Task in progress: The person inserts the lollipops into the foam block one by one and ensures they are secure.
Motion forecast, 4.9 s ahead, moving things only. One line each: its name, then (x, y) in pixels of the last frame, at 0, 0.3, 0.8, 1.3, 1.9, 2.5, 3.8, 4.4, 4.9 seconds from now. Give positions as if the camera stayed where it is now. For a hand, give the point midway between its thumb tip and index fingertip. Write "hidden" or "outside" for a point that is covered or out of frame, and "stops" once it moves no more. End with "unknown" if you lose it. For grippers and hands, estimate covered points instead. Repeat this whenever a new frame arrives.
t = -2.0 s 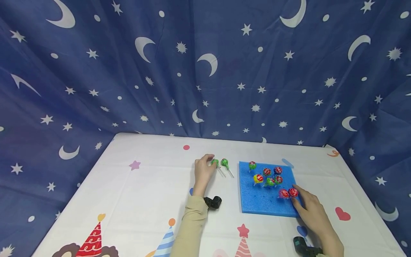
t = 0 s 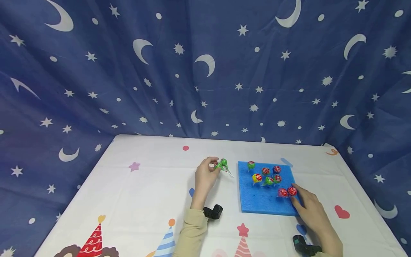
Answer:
green lollipop: (220, 166) (226, 167) (234, 170) (246, 176) (260, 183) (263, 186) (267, 188) stops
left hand: (219, 164) (225, 165) (235, 168) (248, 175) (263, 183) (266, 186) stops

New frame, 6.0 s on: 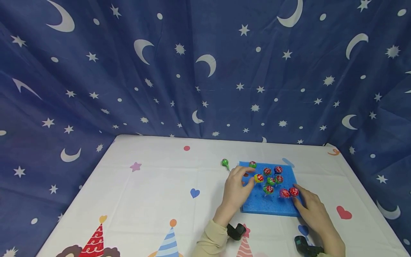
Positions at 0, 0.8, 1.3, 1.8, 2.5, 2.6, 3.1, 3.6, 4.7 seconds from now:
green lollipop: (225, 163) (225, 163) (225, 163) (225, 163) (225, 163) (225, 163) (227, 166) (227, 167) (240, 175)
left hand: (254, 174) (230, 163) (223, 161) (223, 159) (225, 161) (225, 161) (227, 163) (227, 164) (240, 173)

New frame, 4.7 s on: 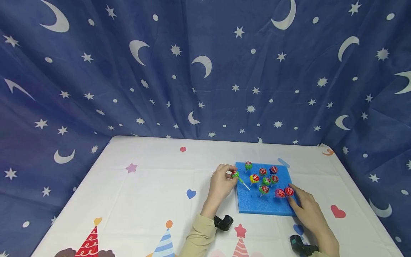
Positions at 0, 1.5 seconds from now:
green lollipop: (236, 175) (250, 183)
left hand: (236, 174) (253, 185)

